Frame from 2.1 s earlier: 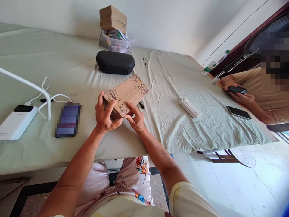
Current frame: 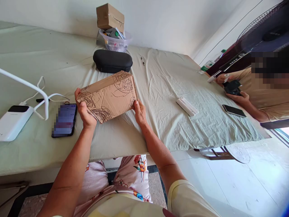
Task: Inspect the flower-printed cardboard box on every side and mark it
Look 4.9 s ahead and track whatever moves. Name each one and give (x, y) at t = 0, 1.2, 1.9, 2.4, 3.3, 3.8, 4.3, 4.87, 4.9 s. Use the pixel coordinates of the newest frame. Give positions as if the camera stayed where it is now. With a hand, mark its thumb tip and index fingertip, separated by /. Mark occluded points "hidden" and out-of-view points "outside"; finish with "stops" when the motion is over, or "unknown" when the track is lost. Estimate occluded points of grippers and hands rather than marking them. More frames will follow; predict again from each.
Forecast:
flower-printed cardboard box: (108, 96) (113, 92) (111, 91) (114, 95) (113, 95) (114, 95) (109, 95) (114, 92) (115, 92)
left hand: (83, 104)/(80, 86) (110, 105)/(91, 88) (102, 100)/(94, 91) (102, 100)/(90, 93) (105, 102)/(100, 96) (97, 99)/(92, 98) (85, 97)/(83, 98) (108, 105)/(88, 87) (108, 105)/(88, 87)
right hand: (136, 101)/(129, 100) (135, 99)/(130, 102) (133, 100)/(130, 102) (137, 98)/(134, 99) (131, 102)/(132, 98) (132, 101)/(135, 96) (124, 106)/(128, 97) (134, 102)/(135, 97) (134, 102)/(135, 97)

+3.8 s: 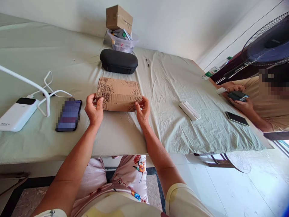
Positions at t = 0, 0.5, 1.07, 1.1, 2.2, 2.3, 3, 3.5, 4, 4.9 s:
left hand: (102, 97)/(97, 95) (90, 93)/(88, 94) (112, 103)/(94, 85) (112, 103)/(94, 84) (110, 101)/(93, 86) (111, 103)/(93, 86) (106, 99)/(97, 89) (103, 97)/(99, 89) (103, 97)/(100, 91) (109, 105)/(99, 96)
right hand: (136, 101)/(139, 96) (128, 105)/(132, 97) (138, 102)/(138, 97) (138, 102)/(139, 97) (135, 104)/(139, 96) (135, 103)/(139, 97) (138, 102)/(139, 95) (138, 101)/(138, 96) (138, 101)/(138, 97) (130, 108)/(132, 104)

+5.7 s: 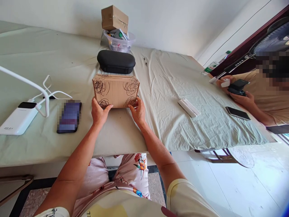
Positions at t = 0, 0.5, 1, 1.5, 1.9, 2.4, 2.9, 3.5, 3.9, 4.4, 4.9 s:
flower-printed cardboard box: (116, 92) (116, 92) (116, 91) (117, 91) (121, 91) (119, 88) (112, 85) (107, 83) (110, 85) (115, 85) (126, 88)
left hand: (111, 106)/(96, 96) (111, 105)/(97, 97) (113, 106)/(96, 95) (113, 106)/(97, 95) (113, 107)/(99, 93) (110, 105)/(96, 89) (106, 99)/(78, 86) (113, 104)/(94, 89) (113, 103)/(96, 88) (111, 104)/(98, 90) (115, 106)/(109, 92)
right hand: (128, 105)/(134, 96) (129, 104)/(134, 97) (127, 106)/(135, 94) (127, 105)/(135, 95) (137, 99)/(146, 89) (140, 98)/(142, 94) (136, 100)/(137, 98) (128, 104)/(130, 103) (124, 105)/(127, 106) (123, 107)/(125, 109) (143, 98)/(154, 89)

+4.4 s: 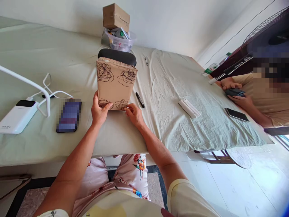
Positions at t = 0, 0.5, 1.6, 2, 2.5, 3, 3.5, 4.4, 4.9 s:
flower-printed cardboard box: (116, 84) (128, 88) (116, 94) (117, 95) (117, 94) (117, 94) stops
left hand: (111, 103)/(99, 90) (116, 106)/(110, 92) (107, 101)/(98, 95) (111, 102)/(102, 92) (109, 101)/(105, 93) (108, 101)/(98, 88) (108, 104)/(97, 94) stops
right hand: (124, 107)/(126, 109) (144, 98)/(155, 89) (133, 102)/(137, 96) (135, 102)/(138, 93) (138, 102)/(138, 94) (136, 101)/(139, 92) (131, 106)/(131, 101) (131, 108)/(132, 100) (131, 107)/(132, 99)

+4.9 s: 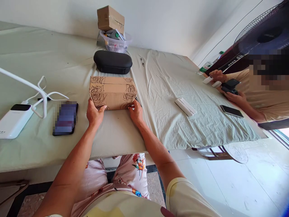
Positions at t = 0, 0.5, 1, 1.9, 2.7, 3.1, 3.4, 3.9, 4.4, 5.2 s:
left hand: (105, 106)/(94, 97) (88, 101)/(87, 96) (99, 101)/(97, 96) (113, 107)/(109, 99) (109, 105)/(107, 102) stops
right hand: (129, 107)/(129, 99) (134, 102)/(135, 94) (130, 102)/(129, 99) (131, 101)/(133, 94) (124, 105)/(128, 106) (124, 104)/(127, 105) (134, 101)/(132, 101) (140, 103)/(142, 98) (126, 103)/(125, 97) (134, 106)/(135, 103)

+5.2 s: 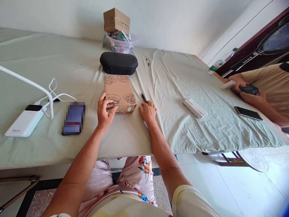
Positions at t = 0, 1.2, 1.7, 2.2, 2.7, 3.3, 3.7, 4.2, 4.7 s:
flower-printed cardboard box: (120, 93) (120, 94) (120, 94) (120, 90) (125, 91) (123, 91) (126, 91) (129, 92) (128, 93)
black marker pen: (145, 99) (153, 101) stops
left hand: (117, 106)/(112, 102) (117, 106)/(113, 102) (115, 105)/(111, 101) (113, 105)/(107, 101) (112, 104)/(108, 101) (116, 108)/(113, 109) (117, 111)/(114, 113) (119, 113)/(116, 115) (121, 112)/(118, 110)
right hand: (140, 107)/(141, 104) (130, 106)/(134, 96) (128, 112)/(130, 106) (133, 105)/(136, 95) (122, 111)/(127, 103) (130, 108)/(130, 101) (134, 104)/(138, 95) (141, 103)/(139, 95) (141, 103)/(139, 95)

